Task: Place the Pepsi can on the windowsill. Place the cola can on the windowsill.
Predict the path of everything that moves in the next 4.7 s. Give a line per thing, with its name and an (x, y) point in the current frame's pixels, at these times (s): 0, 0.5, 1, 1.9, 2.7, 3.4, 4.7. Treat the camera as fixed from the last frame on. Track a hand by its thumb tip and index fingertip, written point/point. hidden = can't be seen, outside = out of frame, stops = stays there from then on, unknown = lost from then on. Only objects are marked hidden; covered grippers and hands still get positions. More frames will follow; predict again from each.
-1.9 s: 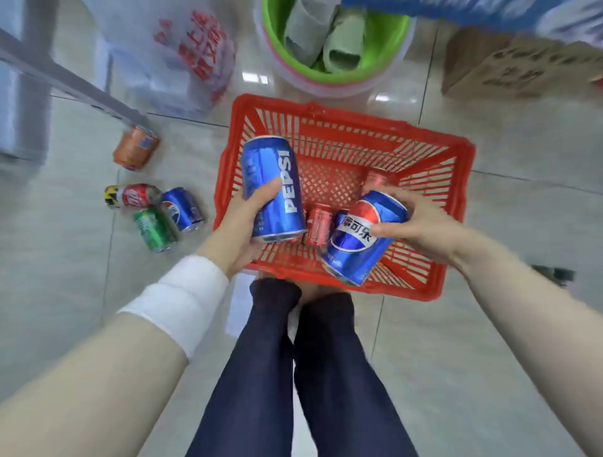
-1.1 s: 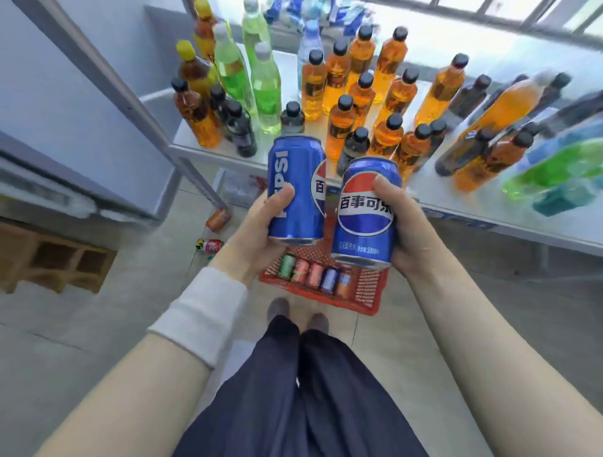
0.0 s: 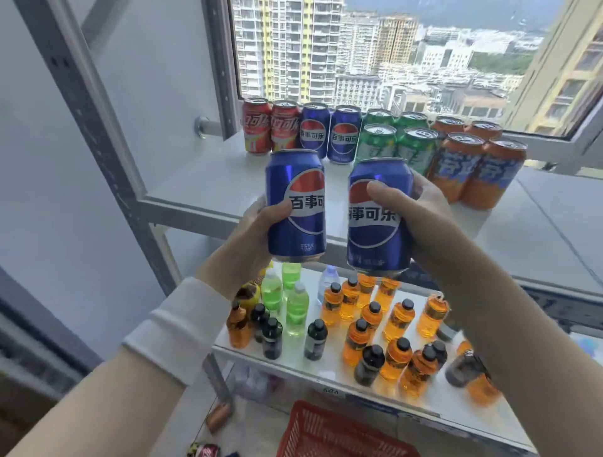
blue Pepsi can: (296, 205) (270, 137) (292, 150) (304, 147) stops
blue Pepsi can: (379, 216) (314, 143) (325, 145) (332, 148) (334, 149) (338, 152) (338, 152)
left hand: (301, 206)/(306, 196) (268, 148)/(280, 127) (289, 166)/(302, 137) (304, 153)/(305, 120) (305, 154)/(310, 118) (318, 157)/(291, 123) outside
right hand: (367, 191)/(367, 174) (303, 139)/(316, 105) (322, 148)/(320, 119) (328, 152)/(330, 121) (331, 149)/(332, 118) (388, 163)/(408, 109) outside

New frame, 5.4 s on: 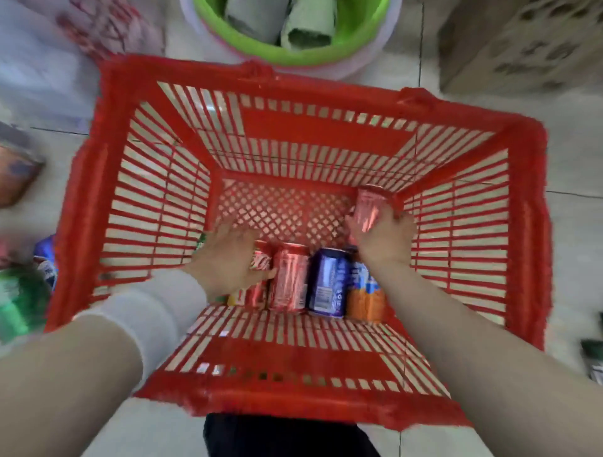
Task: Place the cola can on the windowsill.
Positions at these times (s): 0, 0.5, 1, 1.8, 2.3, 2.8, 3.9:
red Coca-Cola can: (368, 211) (373, 211) (380, 214) hidden hidden hidden hidden
left hand: (273, 270)/(259, 229) (271, 279)/(263, 228) (262, 286)/(256, 235) unknown
right hand: (347, 215)/(380, 206) (347, 215)/(401, 191) (357, 210)/(392, 201) unknown

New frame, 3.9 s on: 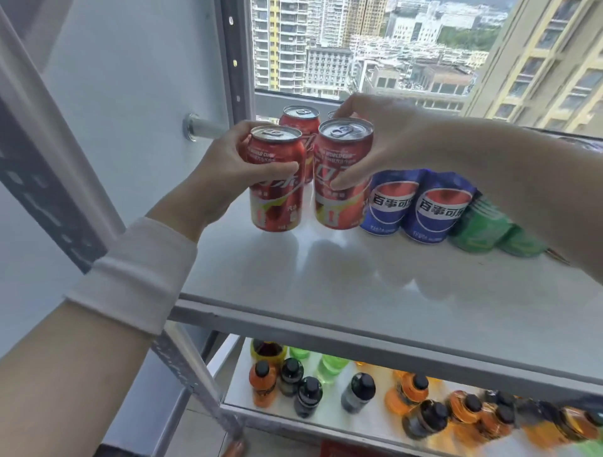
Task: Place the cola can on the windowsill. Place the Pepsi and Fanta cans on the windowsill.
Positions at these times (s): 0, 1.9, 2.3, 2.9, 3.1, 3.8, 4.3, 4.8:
red Coca-Cola can: (342, 174) (339, 183) (327, 184) stops
left hand: (304, 179)/(285, 132) (304, 194)/(282, 137) (302, 185)/(256, 146) outside/(483, 456) outside outside outside outside
right hand: (328, 183)/(328, 122) (338, 189)/(326, 138) (349, 189)/(364, 99) outside outside outside outside outside

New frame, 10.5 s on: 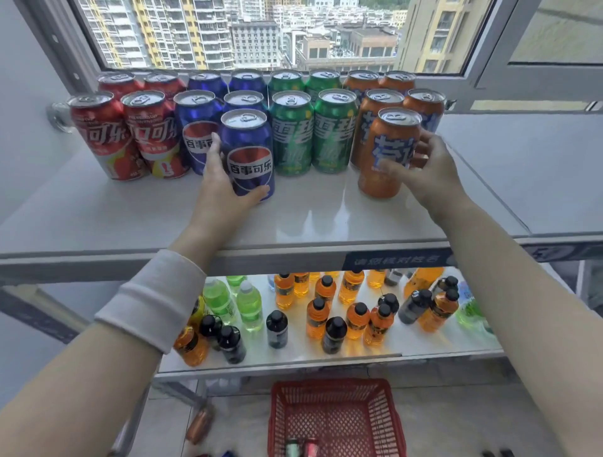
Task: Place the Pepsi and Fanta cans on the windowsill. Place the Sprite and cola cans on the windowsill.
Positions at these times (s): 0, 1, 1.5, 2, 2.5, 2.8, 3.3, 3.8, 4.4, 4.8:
blue Pepsi can: (248, 155) (250, 167) stops
green Sprite can: (293, 448) (293, 448) (293, 448) (293, 448) (292, 456) outside outside outside (272, 454) (232, 400)
red Coca-Cola can: (311, 448) (311, 448) (311, 448) (311, 448) outside outside (337, 453) (358, 451) outside (350, 401)
left hand: (266, 188)/(216, 135) (322, 398)/(284, 349) outside outside outside outside/(289, 455) outside/(301, 453) outside/(312, 455) outside/(282, 444) (262, 439)/(236, 378)
right hand: (378, 164)/(407, 132) (417, 403)/(447, 338) outside outside outside outside/(331, 456) (325, 453)/(339, 447) (345, 451)/(350, 443) outside/(341, 438) (325, 428)/(332, 366)

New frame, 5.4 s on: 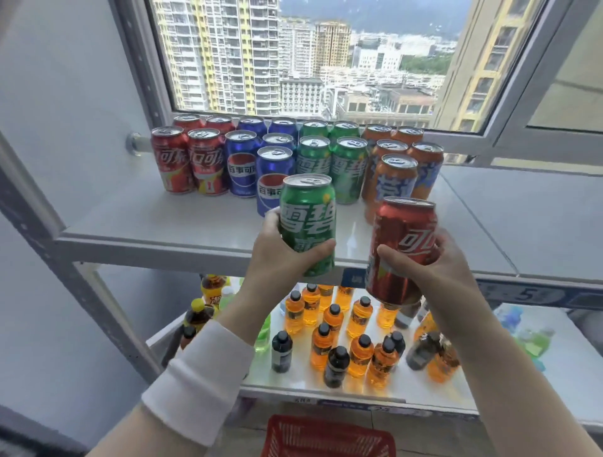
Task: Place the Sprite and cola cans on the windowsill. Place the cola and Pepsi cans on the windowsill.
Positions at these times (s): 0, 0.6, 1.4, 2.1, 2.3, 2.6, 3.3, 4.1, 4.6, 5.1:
green Sprite can: (308, 224) (327, 198) (321, 188) (312, 182) stops
red Coca-Cola can: (401, 251) (414, 208) (416, 195) (385, 196) (332, 182) (218, 165) (173, 177) (143, 166) (145, 168) (122, 179)
left hand: (333, 244)/(302, 211) (348, 217)/(314, 183) (336, 192)/(330, 150) (322, 169)/(313, 120) (249, 158)/(242, 127) (152, 170)/(147, 147) (143, 154)/(149, 140) (159, 160)/(151, 127) (159, 165)/(134, 126) (119, 236)/(94, 200)
right hand: (377, 254)/(393, 223) (393, 213)/(412, 187) (401, 205)/(405, 176) (370, 208)/(374, 175) (312, 193)/(328, 159) (192, 182)/(225, 147) (147, 186)/(196, 158) (184, 198)/(222, 167) (183, 199)/(219, 171) (173, 244)/(204, 211)

